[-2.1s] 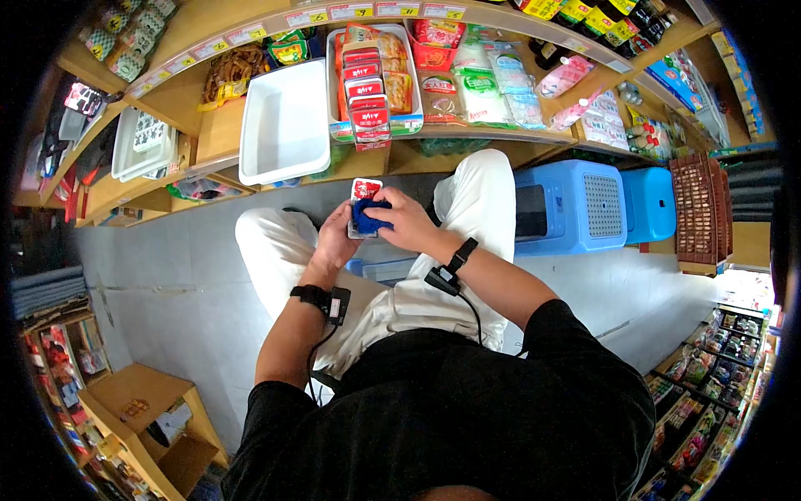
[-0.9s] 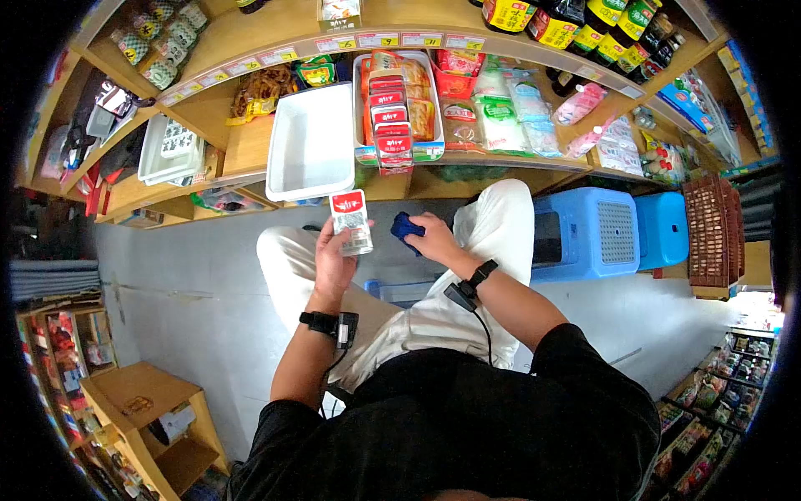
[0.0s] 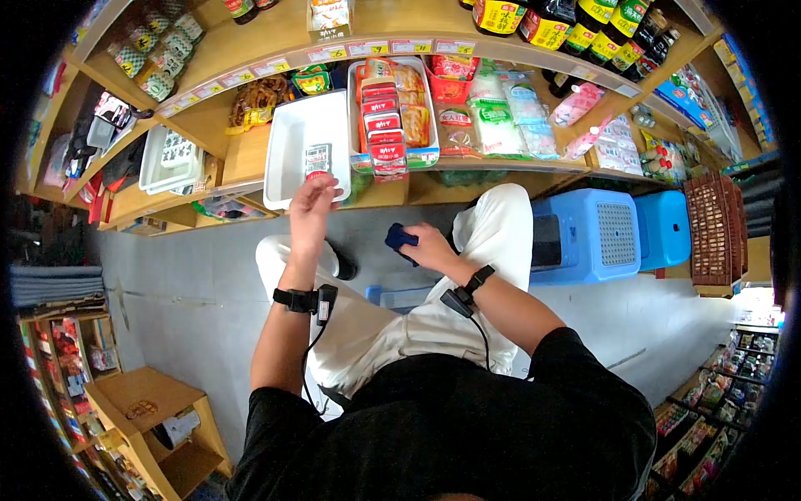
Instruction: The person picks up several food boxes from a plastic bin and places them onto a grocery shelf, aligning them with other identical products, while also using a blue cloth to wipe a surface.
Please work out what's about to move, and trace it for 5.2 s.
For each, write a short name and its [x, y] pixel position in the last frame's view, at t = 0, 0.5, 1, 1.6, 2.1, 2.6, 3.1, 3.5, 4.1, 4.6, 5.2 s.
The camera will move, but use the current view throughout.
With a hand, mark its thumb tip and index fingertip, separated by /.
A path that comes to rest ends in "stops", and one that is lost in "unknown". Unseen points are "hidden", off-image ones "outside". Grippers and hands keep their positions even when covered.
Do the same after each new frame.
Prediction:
blue cloth: [399, 240] [400, 240] [401, 239] [413, 240] [414, 220] [405, 225] [393, 239] [399, 231] [408, 222] [392, 242] [400, 234]
red and silver snack packet: [388, 159] [388, 158] [387, 161] [373, 229] [383, 233] [397, 243] [381, 225] [389, 236] [399, 247] [385, 229] [380, 236]
left hand: [326, 184]/[331, 175] [381, 167]/[376, 154] [365, 154]/[362, 151] [347, 215]/[349, 211] [374, 230]/[376, 219] [391, 242]/[396, 227] [380, 238]/[381, 215] [385, 241]/[389, 222] [392, 252]/[400, 232] [382, 243]/[387, 222] [376, 245]/[371, 218]
right hand: [403, 245]/[402, 230] [402, 246]/[403, 227] [404, 243]/[404, 227] [406, 227]/[409, 219] [413, 220]/[417, 206] [406, 233]/[408, 213] [398, 249]/[393, 229] [402, 240]/[402, 222] [408, 230]/[412, 211] [401, 252]/[394, 232] [402, 237]/[400, 229]

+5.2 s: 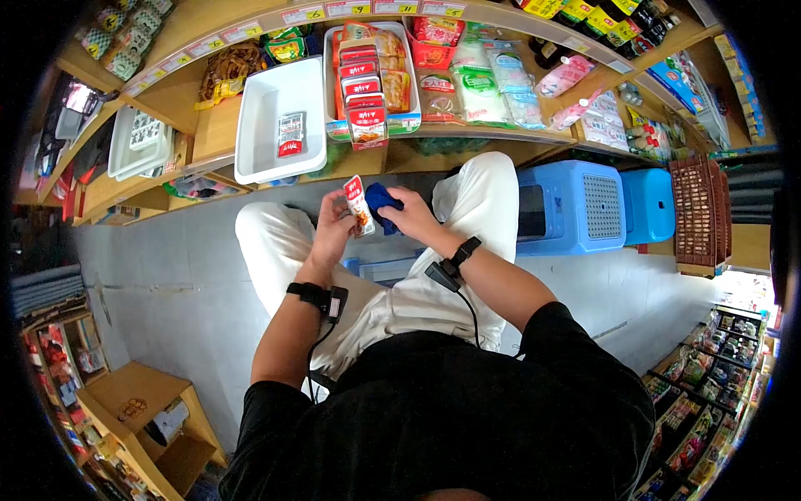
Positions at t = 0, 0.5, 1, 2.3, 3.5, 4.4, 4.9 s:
red and silver snack packet: [359, 207] [368, 218] [371, 218] [344, 209] [300, 109] stops
red and silver snack packet: [367, 125] [367, 125] [367, 125] [367, 125] [367, 125] [368, 125] [341, 154]
left hand: [355, 216]/[349, 188] [362, 214]/[372, 198] [368, 224]/[375, 192] [340, 205]/[341, 188] [294, 118]/[293, 109] [352, 113]/[345, 107] [312, 133]/[309, 126]
right hand: [382, 208]/[380, 198] [381, 212]/[380, 191] [385, 211]/[382, 189] [387, 209]/[384, 193] [387, 207]/[385, 197] [385, 207]/[386, 191] [391, 191]/[391, 184]

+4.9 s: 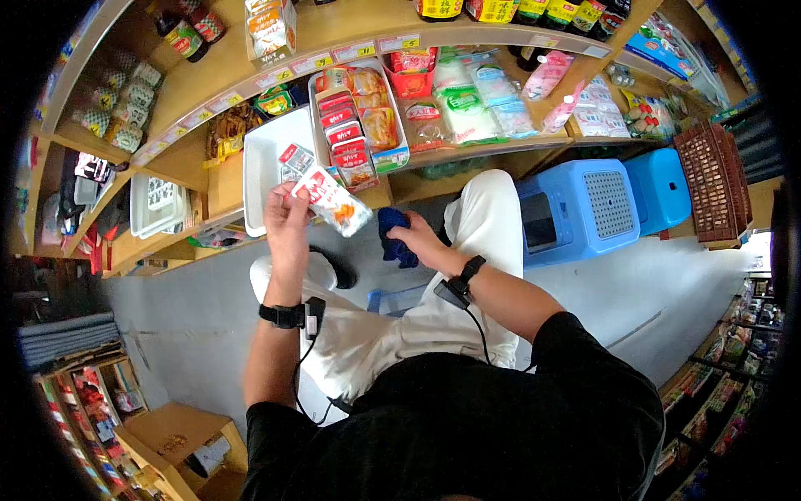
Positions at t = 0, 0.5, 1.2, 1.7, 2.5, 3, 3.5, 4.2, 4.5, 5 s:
blue cloth: [396, 237] [399, 229] [378, 235] [376, 241] [378, 244] [385, 237] [374, 243] [380, 235] [378, 245] [379, 257]
red and silver snack packet: [333, 202] [358, 254] [381, 255] [389, 261] [384, 262] [386, 258] [387, 260] [388, 259] [385, 260] [362, 242]
left hand: [300, 188]/[297, 181] [343, 246]/[344, 238] [367, 246]/[368, 234] [376, 260]/[377, 235] [370, 260]/[372, 238] [374, 256]/[375, 237] [374, 259]/[375, 238] [372, 251]/[376, 233] [367, 251]/[371, 233] [345, 243]/[348, 228]
right hand: [388, 227]/[389, 219] [405, 204]/[393, 203] [381, 244]/[383, 220] [381, 252]/[379, 231] [381, 252]/[379, 237] [385, 242]/[385, 226] [379, 252]/[377, 233] [387, 249]/[384, 227] [387, 257]/[378, 239] [388, 267]/[380, 250]

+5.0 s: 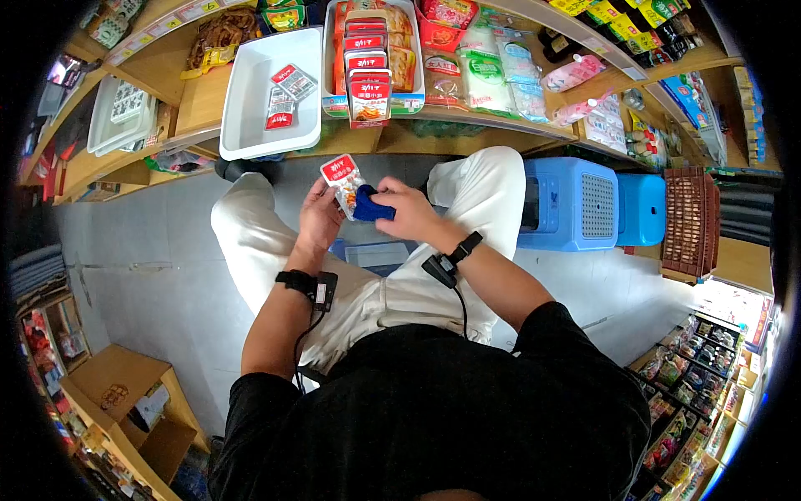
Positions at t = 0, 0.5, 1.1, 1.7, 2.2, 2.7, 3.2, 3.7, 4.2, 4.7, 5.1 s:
blue cloth: [370, 205] [379, 182] [386, 187] [378, 188] [371, 193] [375, 187] [378, 182] [366, 203] [384, 185] [383, 188] [379, 190]
red and silver snack packet: [347, 185] [360, 197] [346, 189] [366, 210] [365, 202] [372, 211] [378, 209] [363, 190] [354, 198] [339, 204] [280, 152]
left hand: [333, 183]/[338, 167] [353, 192]/[361, 181] [332, 189]/[327, 175] [361, 191]/[373, 186] [355, 194]/[360, 181] [364, 203]/[372, 187] [365, 204]/[373, 188] [349, 192]/[356, 179] [342, 189]/[349, 180] [332, 191]/[352, 174] [269, 140]/[288, 122]
right hand: [378, 218]/[372, 198] [381, 194]/[384, 173] [384, 193]/[388, 177] [377, 196]/[376, 180] [375, 204]/[376, 183] [380, 200]/[380, 179] [379, 194]/[383, 171] [375, 215]/[370, 196] [383, 195]/[388, 180] stops

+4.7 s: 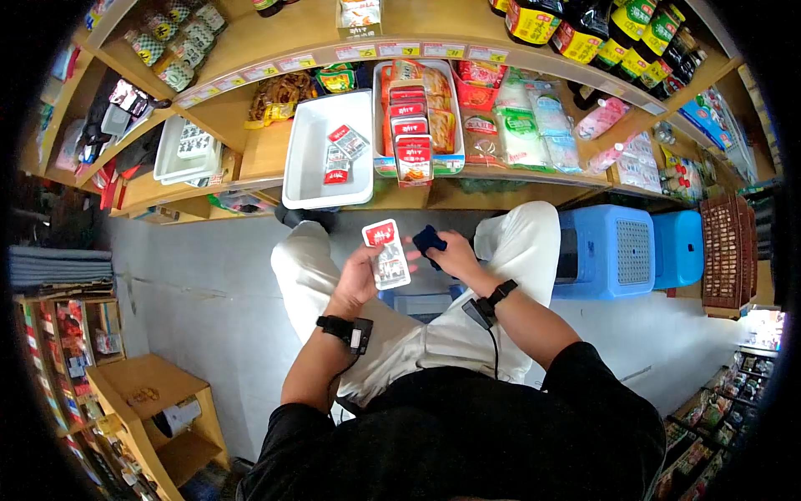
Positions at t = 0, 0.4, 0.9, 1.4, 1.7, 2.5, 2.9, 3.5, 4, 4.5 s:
blue cloth: [428, 242] [425, 243] [429, 240] [422, 240] [426, 241] [445, 243] [450, 235] [444, 238] [419, 245] [430, 229]
red and silver snack packet: [387, 254] [335, 207] [330, 151] [334, 144] stops
red and silver snack packet: [414, 160] [414, 160] [414, 160] [414, 160] [414, 163] [394, 201] [401, 256] [401, 252] [419, 265] [419, 255]
left hand: [381, 242]/[399, 228] [327, 195]/[343, 181] [342, 144]/[316, 133] [385, 147]/[384, 136] [402, 153]/[402, 139] [371, 186]/[370, 178] [391, 247]/[393, 240] [395, 244]/[398, 233] [417, 257]/[423, 240] [416, 258]/[424, 238]
right hand: [429, 248]/[432, 240] [427, 248]/[431, 238] [430, 245]/[433, 237] [424, 247]/[427, 235] [426, 247]/[429, 232] [441, 231]/[438, 225] [452, 221]/[449, 213] [440, 225]/[446, 219] [418, 251]/[421, 232] [428, 235]/[436, 218]

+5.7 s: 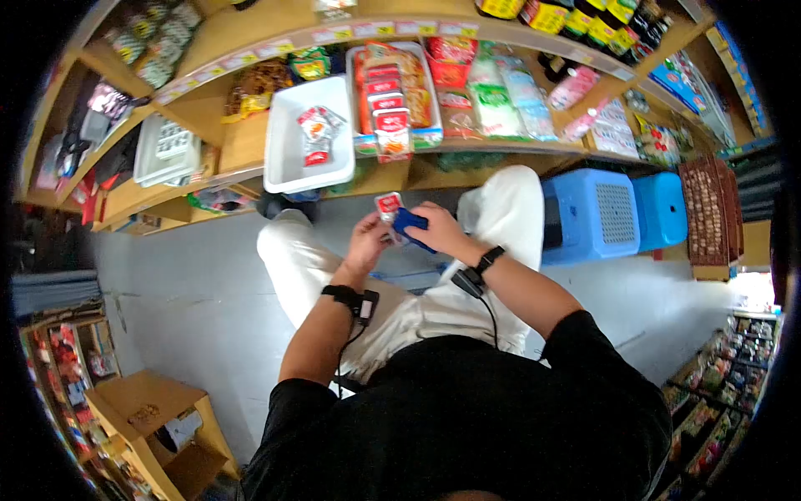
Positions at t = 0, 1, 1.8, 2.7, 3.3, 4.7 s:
blue cloth: [411, 225] [387, 219] [357, 200] [366, 157] [358, 178] [364, 168]
red and silver snack packet: [393, 218] [402, 237] [379, 225] [369, 192] [335, 162] [332, 169]
left hand: [388, 220]/[394, 209] [388, 230]/[395, 213] [361, 218]/[366, 199] [350, 191]/[360, 175] [314, 167]/[328, 154] [318, 168]/[312, 157]
right hand: [408, 226]/[410, 214] [395, 228]/[382, 205] [370, 209]/[360, 191] [371, 166]/[366, 142] [371, 187]/[357, 166] [371, 178]/[365, 158]

